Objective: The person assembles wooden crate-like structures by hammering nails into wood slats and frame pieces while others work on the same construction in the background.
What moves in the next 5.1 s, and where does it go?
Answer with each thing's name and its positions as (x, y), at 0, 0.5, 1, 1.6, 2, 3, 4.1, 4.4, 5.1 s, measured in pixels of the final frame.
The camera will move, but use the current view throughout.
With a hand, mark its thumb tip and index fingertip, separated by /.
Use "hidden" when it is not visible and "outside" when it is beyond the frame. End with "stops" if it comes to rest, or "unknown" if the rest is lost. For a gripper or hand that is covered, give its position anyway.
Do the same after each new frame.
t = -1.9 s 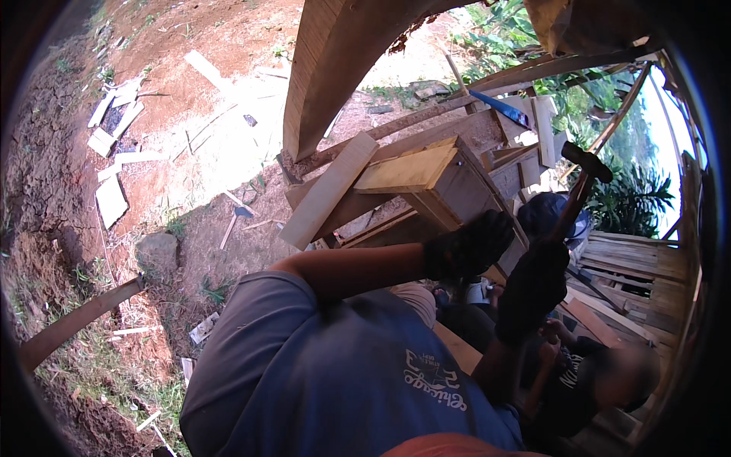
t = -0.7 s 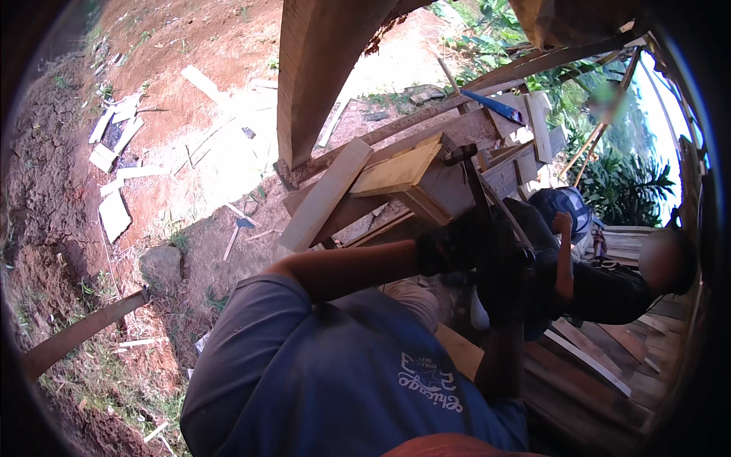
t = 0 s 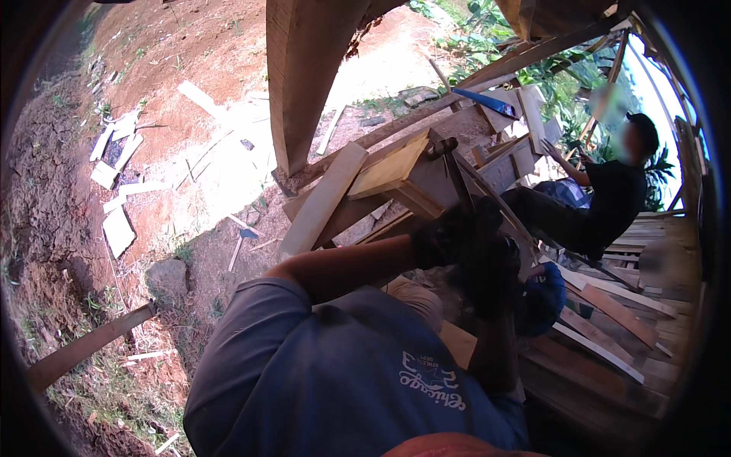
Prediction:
claw hammer: (456, 178) (526, 285) (438, 339) (408, 323) (425, 320) hidden hidden (514, 257) (518, 256)
slatted wooden crate: (425, 185) (467, 218) (482, 197) (422, 146) (427, 161) (428, 159) (439, 215) (451, 208) (459, 209)
left hand: (481, 232)/(493, 215) (475, 222)/(499, 210) (493, 164)/(506, 158) (465, 105)/(462, 99) (443, 138)/(444, 126) (369, 179)/(349, 168) (374, 187)/(357, 191) (396, 157)/(375, 161) (414, 150)/(390, 149)
right hand: (483, 244)/(496, 225) (501, 315)/(506, 308) (421, 352)/(420, 352) (402, 334)/(395, 339) (419, 331)/(411, 334) (439, 228)/(447, 234) (473, 283)/(473, 277) (498, 262)/(498, 265) (495, 259)/(494, 257)

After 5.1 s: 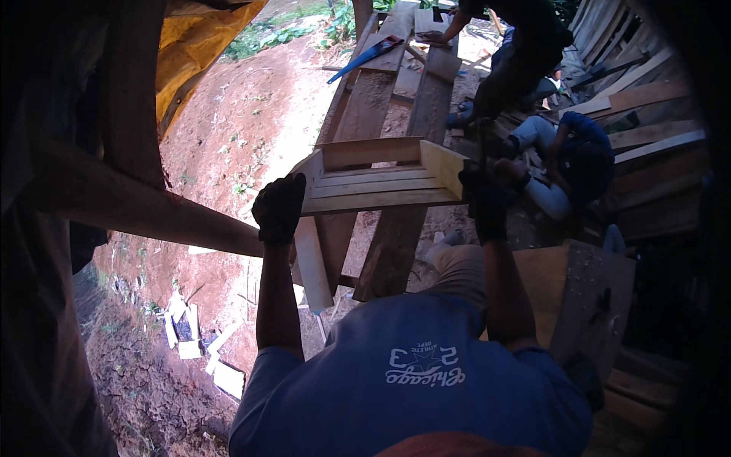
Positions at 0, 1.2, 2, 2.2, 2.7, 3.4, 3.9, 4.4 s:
claw hammer: (482, 153) (475, 168) (466, 108) (462, 92) (461, 85) (459, 98) (472, 112) (478, 131)
slatted wooden crate: (380, 177) (380, 182) (385, 169) (380, 155) (379, 151) (373, 162) (372, 174) (371, 181)
short wooden plank: (311, 258) (311, 258) (311, 258) (311, 258) (309, 245) (303, 250) (287, 260) (254, 246)
left hand: (301, 178)/(289, 194) (311, 206)/(294, 192) (291, 155)/(288, 163) (302, 208)/(283, 202) (335, 273)/(295, 267) (319, 259)/(287, 247) (304, 289)/(269, 258) (257, 275)/(272, 233)
right hand: (463, 178)/(463, 175) (453, 193)/(466, 190) (459, 145)/(479, 141) (455, 125)/(472, 117) (459, 117)/(473, 105) (455, 133)/(475, 134) (459, 149)/(469, 143) (462, 172)/(476, 164)

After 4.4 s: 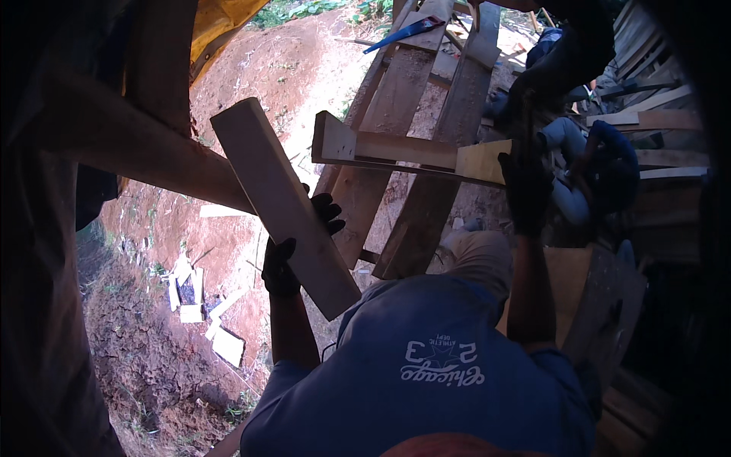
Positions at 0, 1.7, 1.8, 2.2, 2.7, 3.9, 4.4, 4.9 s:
claw hammer: (527, 121) hidden hidden (540, 163) (556, 144) (575, 181) (540, 192) (538, 185)
slatted wooden crate: (411, 154) (427, 182) (420, 181) (419, 153) (412, 159) (412, 159) (389, 163) (441, 176)
short wooden plank: (286, 206) (357, 225) (356, 224) (413, 175) (429, 167) (470, 146) (486, 140) (509, 154)
left hand: (287, 237)/(305, 194) (405, 264)/(398, 246) (407, 263)/(400, 243) (424, 214)/(409, 194) (409, 198)/(405, 186) (445, 191)/(432, 170) (425, 187)/(415, 168) (379, 146)/(382, 139)
right hand: (506, 159)/(520, 153) (525, 208)/(529, 199) (523, 206)/(527, 197) (522, 191)/(520, 177) (521, 173)/(526, 177) (531, 190)/(535, 185) (495, 204)/(507, 194) (490, 197)/(507, 187)

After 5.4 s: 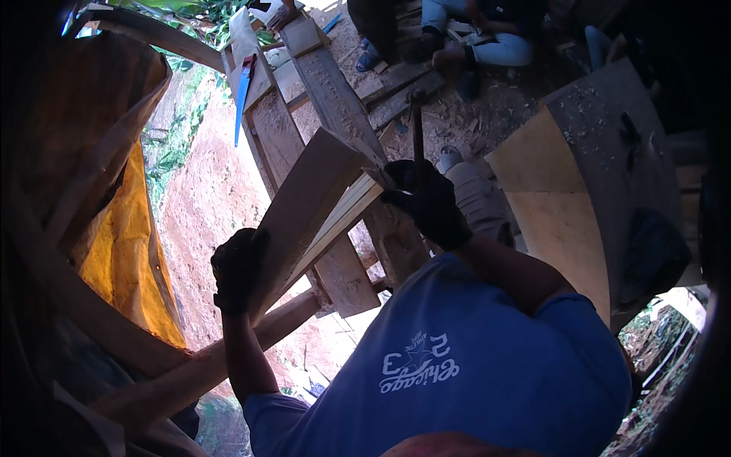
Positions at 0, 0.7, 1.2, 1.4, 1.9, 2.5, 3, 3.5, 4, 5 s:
claw hammer: (418, 135) (424, 137) (426, 135) (428, 138) (421, 143) (420, 145) (417, 143) (417, 143) (419, 142) (406, 110)
slatted wooden crate: (340, 217) (319, 208) (323, 202) (325, 198) (335, 198) (328, 203) (328, 204) (328, 202) (331, 198) (333, 195)
short wooden plank: (299, 217) (325, 224) (323, 219) (325, 219) (324, 219) (319, 221) (318, 221) (316, 217) (318, 214) (322, 209)
left hand: (262, 232)/(258, 241) (291, 237)/(280, 245) (287, 237)/(275, 240) (282, 235)/(271, 240) (264, 246)/(259, 250) (256, 250)/(257, 252) (253, 254)/(253, 256) (252, 249)/(252, 252) (256, 244)/(255, 247) (260, 242)/(259, 247)
right hand: (385, 196)/(396, 168) (390, 203)/(401, 173) (393, 200)/(403, 174) (393, 204)/(408, 184) (385, 211)/(396, 177) (388, 212)/(397, 178) (386, 211)/(395, 175) (385, 212)/(395, 178) (387, 213)/(401, 183) (373, 196)/(383, 150)

